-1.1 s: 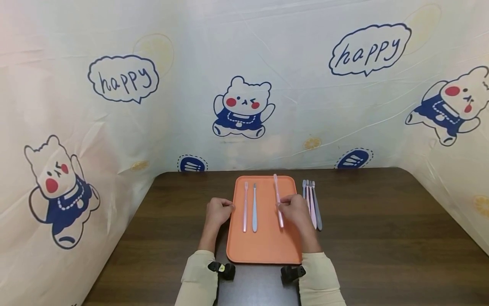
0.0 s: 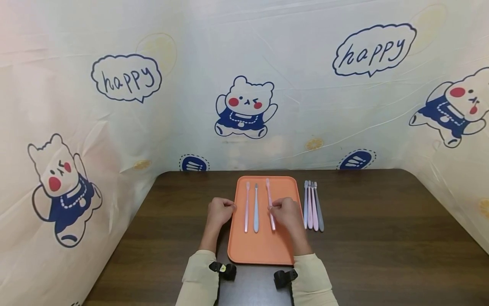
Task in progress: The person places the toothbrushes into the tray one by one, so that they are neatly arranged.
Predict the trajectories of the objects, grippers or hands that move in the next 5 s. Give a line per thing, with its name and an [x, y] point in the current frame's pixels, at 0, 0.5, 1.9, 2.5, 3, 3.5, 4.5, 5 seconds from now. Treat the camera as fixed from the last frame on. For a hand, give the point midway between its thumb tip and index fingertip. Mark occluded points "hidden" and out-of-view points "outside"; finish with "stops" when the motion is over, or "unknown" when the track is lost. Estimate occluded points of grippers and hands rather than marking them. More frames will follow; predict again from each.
right hand: [263, 208] [262, 209] [256, 212] [256, 211] [257, 211] [259, 207] [272, 201] [274, 201]

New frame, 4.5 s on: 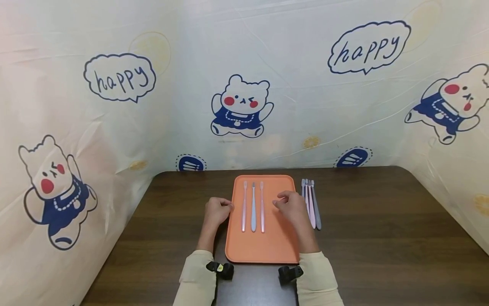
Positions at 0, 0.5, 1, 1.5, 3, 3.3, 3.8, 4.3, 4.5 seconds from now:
right hand: [269, 200] [271, 200] [275, 200] [279, 199] [297, 199] [304, 202] [310, 206] stops

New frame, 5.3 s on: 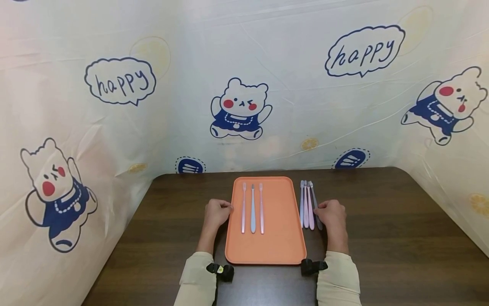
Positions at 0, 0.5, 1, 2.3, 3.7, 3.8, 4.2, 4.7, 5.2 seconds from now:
gray toothbrush: [316, 207] [316, 206] [317, 205] [315, 205] [296, 202] [295, 202] [294, 203] [291, 203] [287, 203]
right hand: [311, 211] [311, 211] [311, 211] [311, 210] [292, 207] [291, 207] [290, 207] [286, 208] [281, 208]

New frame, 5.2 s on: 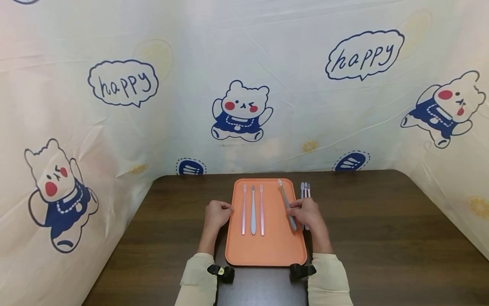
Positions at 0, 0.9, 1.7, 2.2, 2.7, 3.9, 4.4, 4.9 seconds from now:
gray toothbrush: [287, 205] [282, 207] [276, 208] [275, 209] stops
right hand: [282, 209] [277, 210] [271, 212] [269, 213] stops

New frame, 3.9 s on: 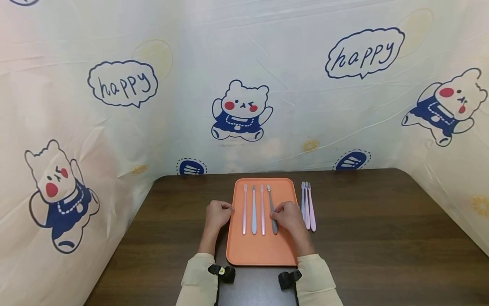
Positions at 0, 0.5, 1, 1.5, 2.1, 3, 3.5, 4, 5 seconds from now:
right hand: [266, 216] [266, 216] [267, 215] [270, 211] [274, 209] [280, 209] [287, 207] [295, 207] [305, 211]

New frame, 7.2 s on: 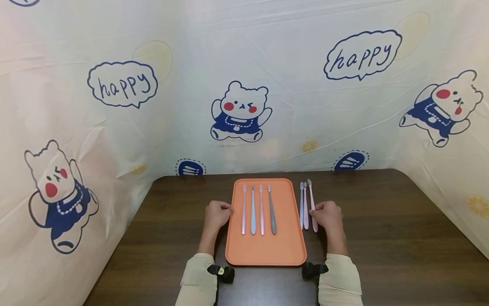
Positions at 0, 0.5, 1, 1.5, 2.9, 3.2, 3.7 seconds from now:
pink toothbrush with wide handle: [313, 205] [311, 204] [309, 202] [304, 202] [296, 204] [293, 205] [290, 205]
right hand: [306, 213] [305, 210] [303, 208] [299, 208] [290, 209] [288, 210] [285, 210]

